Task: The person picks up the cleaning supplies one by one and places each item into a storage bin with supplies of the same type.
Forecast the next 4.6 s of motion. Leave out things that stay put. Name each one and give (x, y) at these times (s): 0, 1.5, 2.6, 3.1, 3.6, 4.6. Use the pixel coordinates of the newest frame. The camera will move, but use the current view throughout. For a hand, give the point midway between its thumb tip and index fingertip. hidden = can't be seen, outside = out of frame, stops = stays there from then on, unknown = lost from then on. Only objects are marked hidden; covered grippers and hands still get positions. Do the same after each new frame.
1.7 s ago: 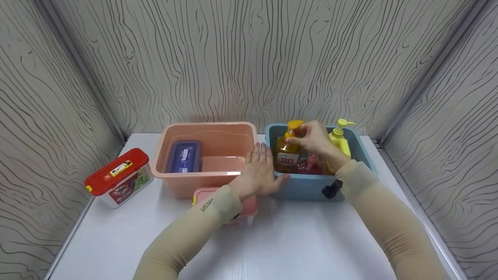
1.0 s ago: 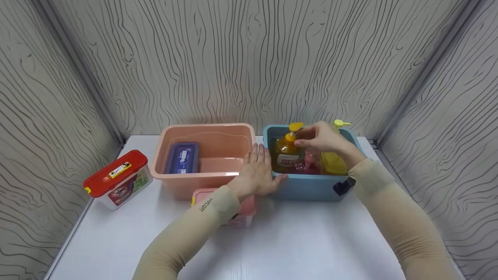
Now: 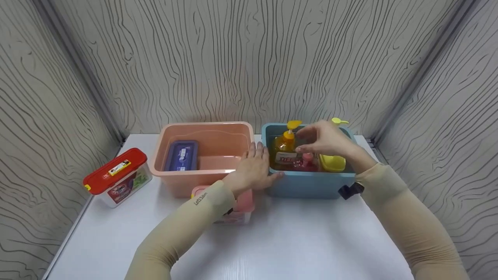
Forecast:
left hand: (280, 166) (236, 168) (220, 183) (226, 198) (232, 205) (232, 210)
right hand: (302, 150) (266, 167) (254, 158) (251, 160) stops

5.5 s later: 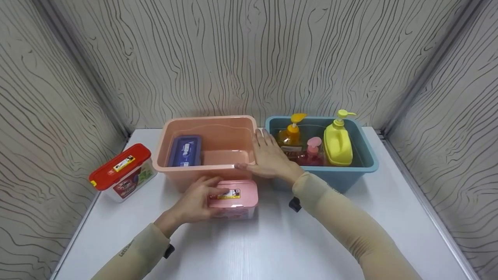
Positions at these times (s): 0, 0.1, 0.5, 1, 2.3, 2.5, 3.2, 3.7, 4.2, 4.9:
detergent box with pink lid: (227, 199) (227, 199) (224, 199) (220, 198) (215, 180) (213, 172) (209, 144) (212, 135) (216, 130) (221, 128)
left hand: (233, 205) (232, 206) (230, 205) (226, 204) (217, 186) (215, 178) (212, 148) (217, 137) (221, 132) (226, 129)

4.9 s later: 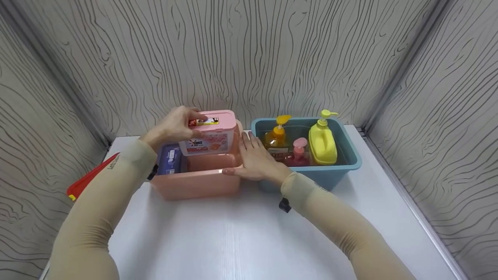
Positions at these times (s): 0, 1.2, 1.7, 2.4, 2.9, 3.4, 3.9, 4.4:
detergent box with pink lid: (207, 133) (213, 140) (213, 140) (210, 143) (212, 145) (212, 152) stops
left hand: (212, 134) (218, 141) (217, 143) (216, 145) (218, 148) (219, 144) (213, 143) (207, 143)

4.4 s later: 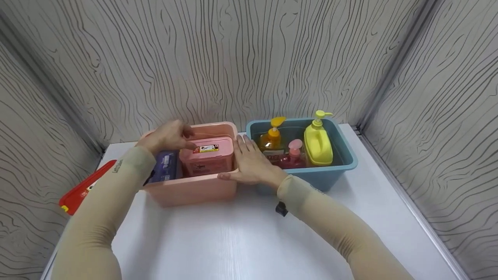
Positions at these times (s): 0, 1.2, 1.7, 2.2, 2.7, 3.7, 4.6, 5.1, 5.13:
detergent box with red lid: (88, 188) (88, 188) (88, 188) (88, 188) (88, 188) (88, 188) (100, 199) stops
left hand: (202, 148) (181, 145) (168, 149) (152, 152) (136, 159) (118, 185) (110, 194) stops

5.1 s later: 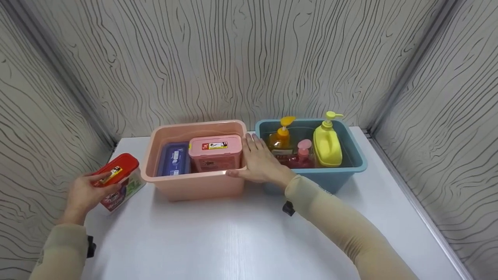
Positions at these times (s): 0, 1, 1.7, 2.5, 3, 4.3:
detergent box with red lid: (114, 184) (117, 183) (118, 180) (118, 174) (116, 170) (116, 153)
left hand: (120, 185) (121, 185) (121, 182) (119, 174) (115, 170) (110, 148)

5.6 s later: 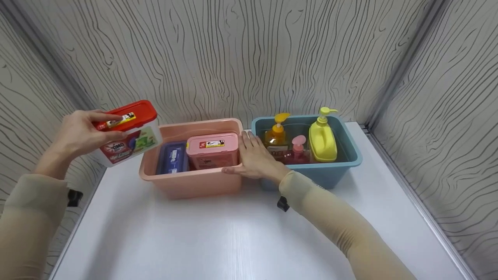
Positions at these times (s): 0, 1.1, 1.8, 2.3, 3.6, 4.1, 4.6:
detergent box with red lid: (128, 133) (154, 133) (175, 136) (186, 142) (208, 154) (209, 154) (214, 152)
left hand: (128, 131) (160, 133) (180, 137) (192, 142) (213, 159) (215, 159) (217, 158)

